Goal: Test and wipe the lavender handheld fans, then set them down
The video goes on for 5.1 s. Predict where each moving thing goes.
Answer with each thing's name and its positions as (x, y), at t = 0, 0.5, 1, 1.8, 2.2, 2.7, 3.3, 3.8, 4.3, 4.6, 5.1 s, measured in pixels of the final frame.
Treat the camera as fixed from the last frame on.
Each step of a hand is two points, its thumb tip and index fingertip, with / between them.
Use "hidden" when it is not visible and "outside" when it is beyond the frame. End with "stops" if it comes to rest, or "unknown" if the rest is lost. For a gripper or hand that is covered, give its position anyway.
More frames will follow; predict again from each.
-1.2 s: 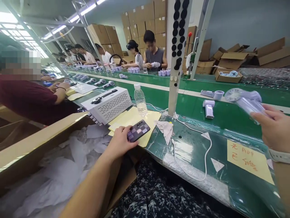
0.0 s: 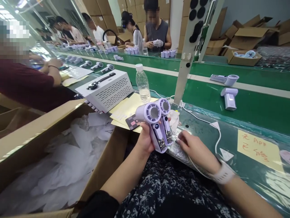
lavender handheld fan: (153, 124) (166, 123) (166, 126) (167, 131) (159, 123) (164, 128) (179, 128) (182, 131) (182, 133) (181, 133) (179, 135)
lavender handheld fan: (165, 119) (180, 117) (178, 119) (180, 121) (169, 117) (176, 123) (219, 135) (212, 139) (209, 140) (209, 141) (208, 145)
lavender handheld fan: (229, 97) (229, 97) (229, 97) (229, 97) (229, 97) (211, 106) (197, 119) stops
white charging cable: (217, 142) (221, 146) (219, 147) (219, 147) (224, 137) stops
left hand: (140, 122)/(160, 124) (149, 116)/(173, 123) (150, 121)/(173, 129) (151, 130)/(176, 134) (154, 120)/(163, 117) (162, 127)/(170, 119) (182, 128)/(185, 126) (193, 147)/(188, 136) (192, 149)/(188, 135) (192, 149)/(187, 137) (189, 144)/(185, 135)
right hand: (178, 141)/(177, 142) (181, 150)/(185, 162) (181, 152)/(178, 161) (187, 148)/(184, 161) (216, 109)/(214, 113) (211, 117)/(205, 114) (209, 148)/(206, 134) (208, 150)/(203, 144) (206, 150)/(200, 145) (206, 152)/(200, 143) (207, 149)/(200, 146)

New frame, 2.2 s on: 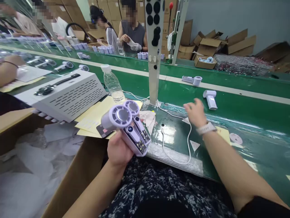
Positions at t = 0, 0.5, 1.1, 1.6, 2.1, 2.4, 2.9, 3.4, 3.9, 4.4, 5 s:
lavender handheld fan: (126, 128) (134, 132) (148, 131) (152, 134) (151, 135) (151, 135) (150, 138) (151, 138) (151, 138) (153, 137) (154, 146)
lavender handheld fan: (137, 121) (145, 126) (183, 132) (178, 137) (176, 138) (175, 139) (176, 142) (177, 141) (180, 139) (181, 140) (168, 148)
lavender handheld fan: (210, 99) (176, 107) (161, 120) stops
left hand: (118, 126)/(132, 121) (129, 133)/(141, 122) (149, 131)/(156, 127) (161, 148)/(158, 137) (160, 150)/(158, 137) (160, 149)/(158, 139) (157, 145)/(156, 137) (158, 146)/(157, 138) (158, 149)/(159, 136) (156, 145)/(158, 138) (143, 131)/(159, 148)
right hand: (184, 108)/(184, 111) (182, 116)/(177, 113) (176, 145)/(174, 132) (174, 148)/(171, 142) (173, 148)/(169, 144) (173, 150)/(169, 142) (174, 147)/(170, 145) (176, 147)/(171, 144) (178, 144)/(174, 144) (181, 141)/(175, 134) (179, 148)/(175, 148)

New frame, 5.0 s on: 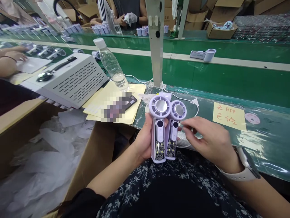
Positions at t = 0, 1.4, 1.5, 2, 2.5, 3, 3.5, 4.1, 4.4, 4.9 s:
lavender handheld fan: (159, 125) (164, 129) (162, 128) (156, 128) (158, 119) (161, 121) (167, 122) (169, 121) (174, 120) (174, 120)
lavender handheld fan: (174, 127) (178, 131) (177, 130) (172, 127) (175, 116) (178, 114) (192, 125) (198, 123) (199, 119) (197, 119)
left hand: (147, 110)/(165, 128) (154, 113)/(170, 129) (153, 113)/(169, 129) (146, 111)/(165, 128) (153, 113)/(168, 112) (157, 117)/(168, 114) (163, 121)/(174, 109) (168, 115)/(175, 119) (174, 124)/(173, 109) (175, 124)/(172, 110)
right hand: (187, 127)/(182, 127) (181, 131)/(180, 136) (184, 125)/(182, 131) (199, 88)/(203, 94) (189, 110)/(194, 116) (183, 122)/(177, 109) (198, 127)/(185, 116) (203, 111)/(189, 125) (206, 112)/(197, 108) (197, 111)/(192, 104)

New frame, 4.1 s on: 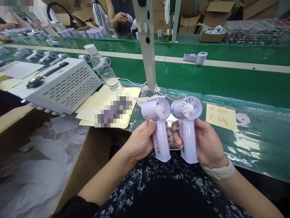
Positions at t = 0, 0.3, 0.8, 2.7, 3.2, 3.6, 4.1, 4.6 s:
lavender handheld fan: (159, 126) (164, 125) (164, 124) hidden (111, 109) (115, 140) (178, 132) outside
lavender handheld fan: (188, 126) (189, 122) (188, 122) hidden (245, 113) hidden hidden hidden
lavender handheld fan: (156, 100) (156, 100) (156, 100) (156, 100) (156, 100) (156, 100) (156, 100) (156, 106)
left hand: (158, 119)/(166, 123) (164, 129)/(164, 113) (164, 128)/(164, 113) unknown
right hand: (193, 114)/(179, 128) (196, 115)/(188, 111) (188, 114)/(184, 107) unknown

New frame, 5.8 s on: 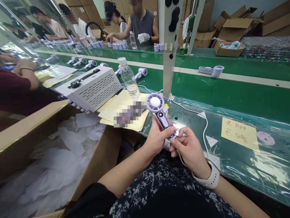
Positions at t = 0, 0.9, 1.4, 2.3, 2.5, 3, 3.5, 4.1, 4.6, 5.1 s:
lavender handheld fan: (160, 115) (147, 122) (159, 136) (146, 131) (154, 130) (169, 135) (170, 136) (187, 134) (200, 138) (206, 137)
white charging cable: (204, 134) (199, 152) (204, 130) stops
white wiping cloth: (166, 113) (166, 113) (166, 120) (166, 104) stops
left hand: (176, 128)/(164, 117) (158, 131)/(153, 122) (167, 147)/(162, 138) (151, 145)/(152, 129) (159, 146)/(158, 129) (175, 152)/(172, 133) (177, 151)/(174, 134) (171, 145)/(180, 129) (170, 145)/(179, 134) (180, 156)/(181, 137)
right hand: (169, 137)/(180, 137) (171, 119)/(171, 118) (164, 120)/(160, 114) (159, 103)/(166, 82) (150, 141)/(154, 107) (166, 144)/(171, 112) (168, 144)/(172, 114) (207, 125)/(196, 120) (224, 126)/(201, 115) (220, 119)/(200, 121)

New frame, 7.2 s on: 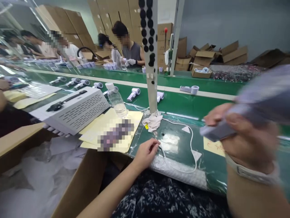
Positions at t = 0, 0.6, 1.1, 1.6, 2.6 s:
lavender handheld fan: (249, 112) (212, 142) (202, 140) (189, 141) (214, 145)
white charging cable: (191, 147) (179, 169) (177, 169) (168, 156) (168, 156)
white wiping cloth: (153, 122) (153, 122) (153, 122) (153, 122) (191, 174)
left hand: (157, 146)/(159, 148) (160, 146)/(162, 147) (160, 147)/(162, 147) (168, 153)/(173, 172) (190, 158)/(185, 149)
right hand: (229, 120)/(216, 118) (229, 133)/(202, 137) (210, 126)/(186, 134) (201, 132)/(182, 138) (206, 143)/(199, 144)

